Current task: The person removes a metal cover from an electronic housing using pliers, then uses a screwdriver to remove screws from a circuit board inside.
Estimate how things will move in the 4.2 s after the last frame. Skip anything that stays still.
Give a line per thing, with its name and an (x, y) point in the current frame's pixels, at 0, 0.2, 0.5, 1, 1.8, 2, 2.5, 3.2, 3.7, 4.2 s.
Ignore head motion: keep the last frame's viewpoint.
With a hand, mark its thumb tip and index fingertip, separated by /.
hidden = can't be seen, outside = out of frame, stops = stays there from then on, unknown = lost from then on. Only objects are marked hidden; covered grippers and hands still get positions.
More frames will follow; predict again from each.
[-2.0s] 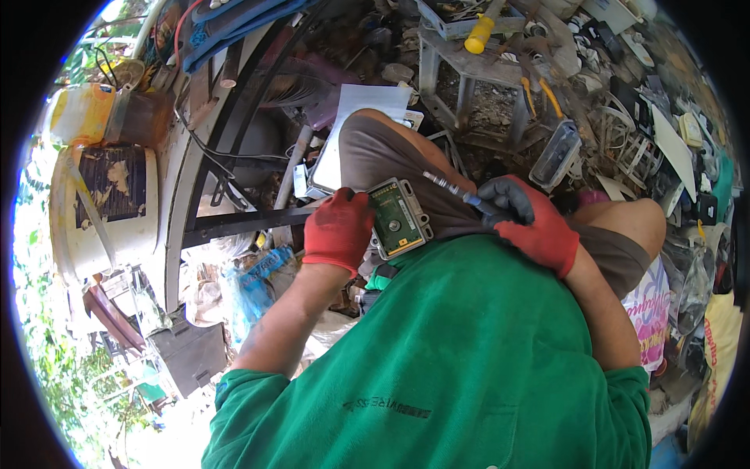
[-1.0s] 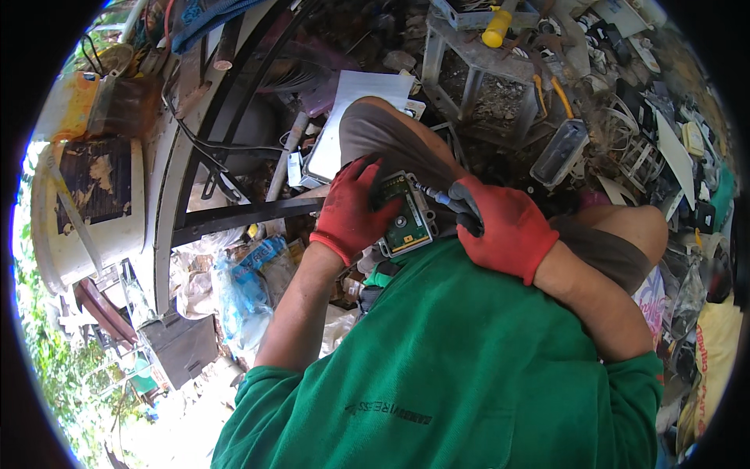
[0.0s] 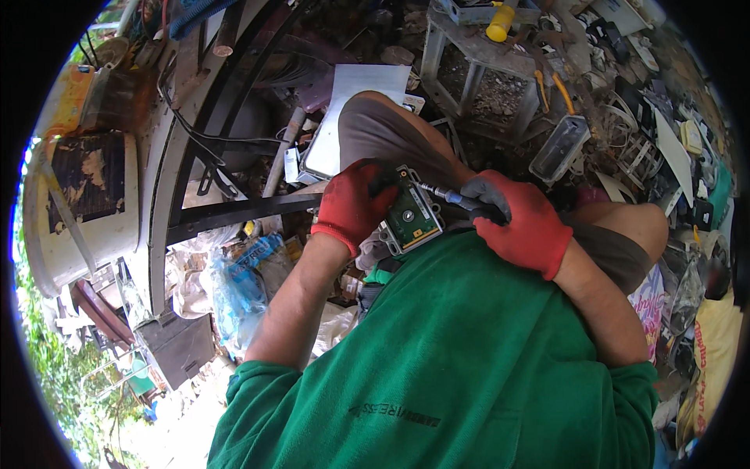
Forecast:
gray metal housing: (410, 213) (411, 212) (408, 212) (402, 210) (465, 178) (475, 174) (400, 176) (405, 148) (453, 147) (490, 145)
green circuit board: (409, 216) (411, 213) (409, 214) (405, 210) (488, 196) (509, 193) (508, 197) hidden hidden hidden
blue-handled screwdriver: (457, 199) (463, 191) (460, 181) (454, 164) (496, 120) (525, 125) (515, 135) (529, 87) (541, 33) (638, 80)
left hand: (394, 192)/(386, 171) (402, 181)/(385, 166) (397, 182)/(383, 164) (360, 230)/(348, 182) (496, 204)/(458, 131) (495, 176)/(468, 104) (359, 172)/(407, 143) (342, 139)/(430, 103) (416, 135)/(468, 112) (488, 182)/(451, 97)
right hand: (482, 219)/(471, 189) (487, 211)/(478, 184) (485, 215)/(472, 185) (464, 201)/(450, 171) (491, 155)/(456, 151) (521, 151)/(482, 141) (506, 169)/(481, 163) unknown

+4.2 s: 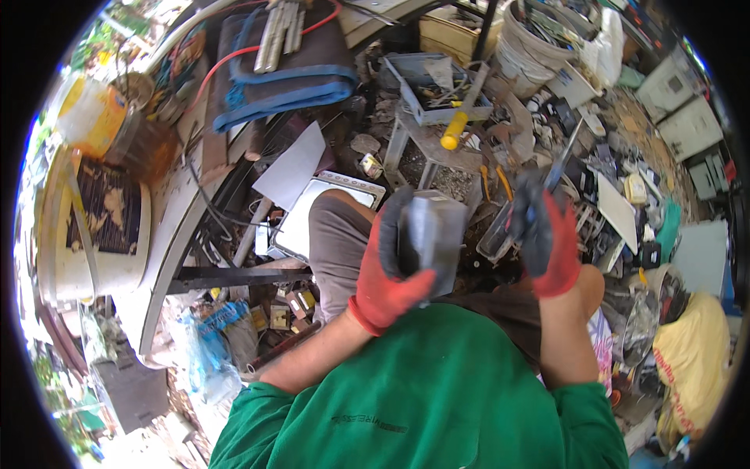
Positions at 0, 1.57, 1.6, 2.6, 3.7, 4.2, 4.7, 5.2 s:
gray metal housing: (434, 240) (386, 241) (386, 241) (397, 242) (433, 185) (455, 177) (459, 187) (459, 187)
blue-handled screwdriver: (555, 174) (419, 249) (418, 249) (454, 243) (523, 146) hidden hidden hidden
rusty hammer: (520, 179) (520, 179) (520, 179) (520, 179) (520, 179) (526, 154) (519, 210) (517, 207)
left hand: (429, 270)/(406, 205) (352, 236)/(385, 219) (354, 236)/(385, 218) (390, 237)/(413, 218) (411, 183)/(426, 171) (434, 174)/(440, 163) (433, 170)/(421, 170) (436, 170)/(431, 166)
right hand: (530, 191)/(517, 182) (436, 270)/(439, 237) (438, 271)/(440, 238) (449, 259)/(450, 240) (520, 157)/(538, 143) (521, 191)/(527, 177) (506, 267)/(511, 250) (498, 273)/(515, 250)

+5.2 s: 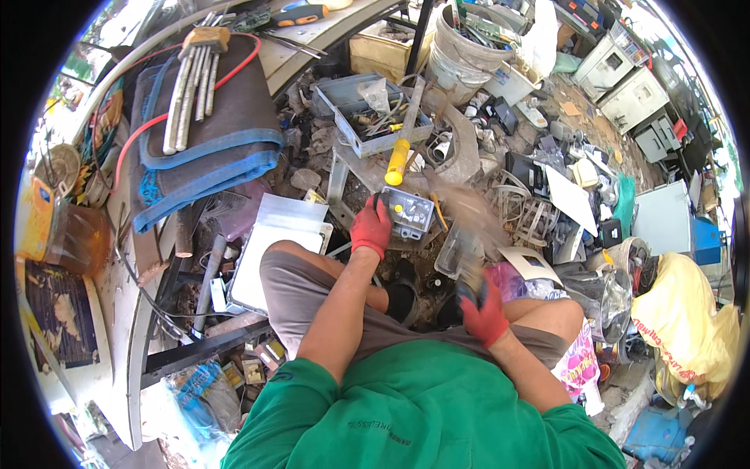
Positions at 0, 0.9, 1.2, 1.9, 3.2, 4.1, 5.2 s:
gray metal housing: (407, 212) (409, 215) (399, 223) (342, 284) (419, 302) (474, 337) hidden
rusty hammer: (472, 229) (453, 243) (486, 210) (470, 211) stops
left hand: (381, 201)/(375, 196) (388, 197)/(381, 195) (365, 206)/(369, 207) (350, 274)/(371, 270) (369, 301)/(370, 266) (436, 348)/(455, 348) (520, 332)/(528, 320)
right hand: (464, 299)/(477, 270) (463, 289)/(477, 263) (476, 275)/(489, 248) (424, 268)/(413, 259) (483, 296)/(456, 294) (516, 347)/(498, 330) (584, 377)/(578, 370)

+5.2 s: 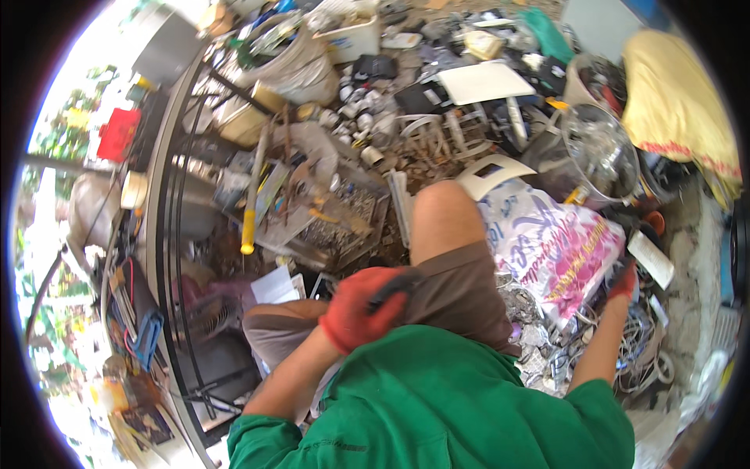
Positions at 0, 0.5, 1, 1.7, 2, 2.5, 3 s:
clear plastic tray: (401, 206) (401, 206) (401, 206) (399, 200) (422, 184) hidden hidden
large white device with mounting bolts: hidden hidden hidden hidden hidden (346, 228) (324, 312)
left hand: (405, 300)/(413, 281) (346, 313)/(346, 303) (319, 333)/(317, 323) (319, 329)/(316, 324) (327, 321)/(328, 316) (329, 229)/(381, 213) (279, 283)/(315, 254)
right hand: (629, 250)/(619, 246) (407, 191)/(396, 178) (101, 226)/(111, 200) (408, 208)/(422, 194) (436, 172)/(445, 159) (417, 292)/(397, 286) (402, 329)/(388, 306)

